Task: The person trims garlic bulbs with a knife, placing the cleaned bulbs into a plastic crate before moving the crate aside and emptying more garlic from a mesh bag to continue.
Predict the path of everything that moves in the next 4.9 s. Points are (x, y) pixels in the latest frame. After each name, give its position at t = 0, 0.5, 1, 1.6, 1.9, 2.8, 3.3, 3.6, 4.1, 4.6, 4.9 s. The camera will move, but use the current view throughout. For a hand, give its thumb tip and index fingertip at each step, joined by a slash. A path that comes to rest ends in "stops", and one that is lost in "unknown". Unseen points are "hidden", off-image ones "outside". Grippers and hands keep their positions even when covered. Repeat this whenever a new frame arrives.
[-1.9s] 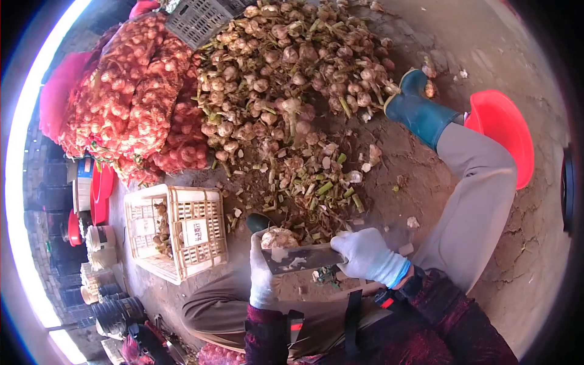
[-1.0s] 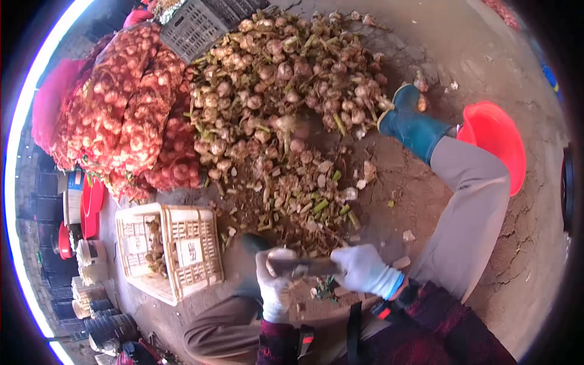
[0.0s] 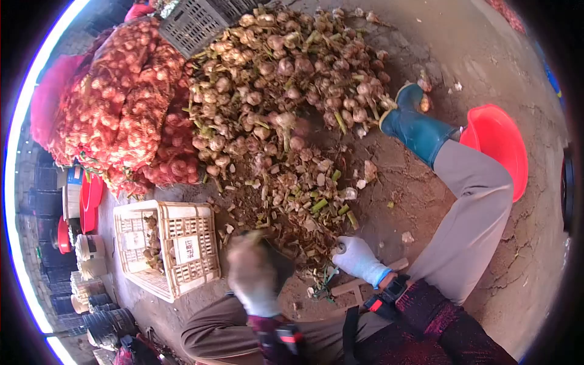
cleaver knife with wooden handle: (330, 243) (341, 230) (344, 203) (306, 283) (308, 269) (311, 258) (340, 234) (335, 245) (343, 226) (312, 249) (304, 278)
garlic bulb: (286, 121) (285, 111) (290, 167) (287, 267) (286, 258) (301, 258) (293, 238) (242, 233) hidden hidden hidden
garlic bulb: hidden hidden hidden hidden hidden hidden hidden hidden (259, 165) (294, 234) (286, 259)
left hand: (252, 253)/(249, 242) (290, 119)/(276, 112) (288, 179)/(284, 172) (293, 276)/(275, 253) (303, 276)/(280, 255) (314, 273)/(290, 249) (295, 253)/(282, 233) (217, 263)/(221, 241) (264, 173)/(257, 165) (302, 257)/(295, 229) (294, 274)/(281, 249)
right hand: (335, 256)/(338, 250) (335, 239)/(341, 226) (349, 237)/(351, 236) (340, 282)/(339, 272) (341, 263)/(341, 258) (344, 255)/(343, 250) (340, 249)/(341, 245) (336, 257)/(339, 252) (341, 236)/(344, 235) (343, 258)/(346, 249) (342, 280)/(341, 271)

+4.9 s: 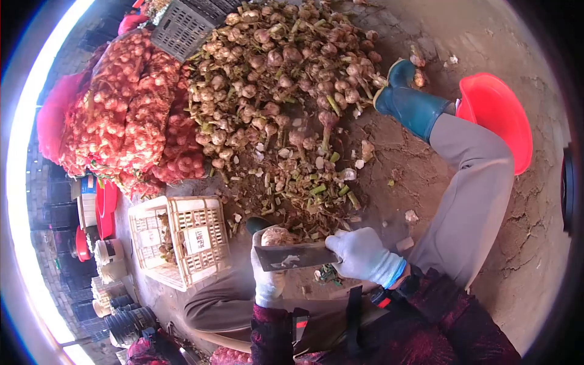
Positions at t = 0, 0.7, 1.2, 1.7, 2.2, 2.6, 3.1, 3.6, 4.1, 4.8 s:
cleaver knife with wooden handle: (297, 256) (331, 231) (330, 219) (335, 197) (314, 211) (302, 249) (339, 227) (331, 198) (374, 215) (236, 257)
garlic bulb: (276, 238) (268, 228) (210, 233) hidden hidden hidden hidden hidden hidden hidden
garlic bulb: hidden hidden hidden (271, 131) (280, 202) (279, 235) (273, 228) (172, 242) hidden hidden
left hand: (283, 251)/(273, 229) (288, 235)/(264, 217) (211, 234)/(214, 221) (276, 135)/(265, 135) (291, 209)/(281, 193) (273, 241)/(263, 225) (289, 235)/(270, 215) (182, 254)/(179, 239) (216, 334)/(211, 331) (342, 352)/(335, 352)
right hand: (335, 258)/(333, 249) (337, 240)/(339, 235) (334, 228)/(337, 223) (333, 208)/(343, 209) (335, 227)/(340, 221) (333, 249)/(333, 242) (345, 237)/(346, 229) (339, 235)/(343, 235) (364, 205)/(368, 201) (285, 258)/(293, 261)

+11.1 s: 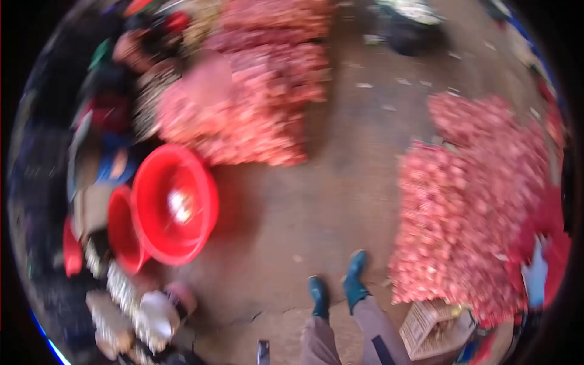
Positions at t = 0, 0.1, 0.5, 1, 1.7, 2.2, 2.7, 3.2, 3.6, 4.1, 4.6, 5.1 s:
cleaver knife with wooden handle: hidden (263, 355) (248, 338) (282, 323) outside outside outside outside outside outside (504, 330) (527, 285)
white plastic crate: (435, 330) (435, 330) (435, 330) (435, 330) (435, 330) (435, 330) (435, 330) (435, 330) (435, 330) (447, 322) (445, 321) (429, 326)

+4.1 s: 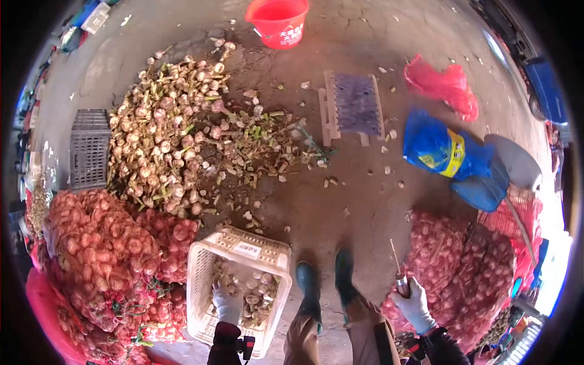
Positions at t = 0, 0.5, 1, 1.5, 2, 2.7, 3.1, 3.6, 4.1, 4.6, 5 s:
cleaver knife with wooden handle: (397, 263) (316, 116) (176, 80) (188, 30) (185, 39) (163, 64) (157, 91) (166, 68) (173, 70) (172, 62) (153, 67)
left hand: (240, 289)/(227, 277) (236, 257)/(223, 254) (98, 154)/(100, 167) (87, 134)/(89, 139) (107, 126)/(102, 142) (176, 134)/(168, 131) (138, 162)/(122, 167) (164, 157)/(152, 158) (216, 124)/(201, 122) (343, 100)/(339, 101) (276, 115)/(275, 109)
right hand: (394, 294)/(399, 289) (337, 132)/(346, 126) (186, 77)/(194, 72) (188, 33)/(192, 30) (187, 40)/(188, 37) (174, 65)/(176, 62) (165, 85)/(168, 83) (180, 67)/(184, 65) (189, 67)/(191, 66) (189, 60)/(195, 56) (177, 64)/(179, 62)

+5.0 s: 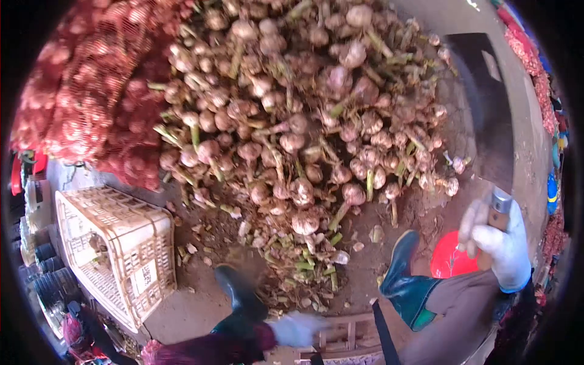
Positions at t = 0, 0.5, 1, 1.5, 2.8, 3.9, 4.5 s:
cleaver knife with wooden handle: (489, 119) (531, 268) hidden (390, 258) (294, 345) (308, 331) (316, 305)
garlic bulb: (306, 222) (306, 222) (306, 222) (309, 219) (288, 341) outside (124, 359)
right hand: (477, 228)/(478, 222) (463, 342)/(475, 312) outside (372, 298)/(379, 295) (322, 340)/(324, 335) (306, 353)/(315, 354) (310, 333)/(318, 330)

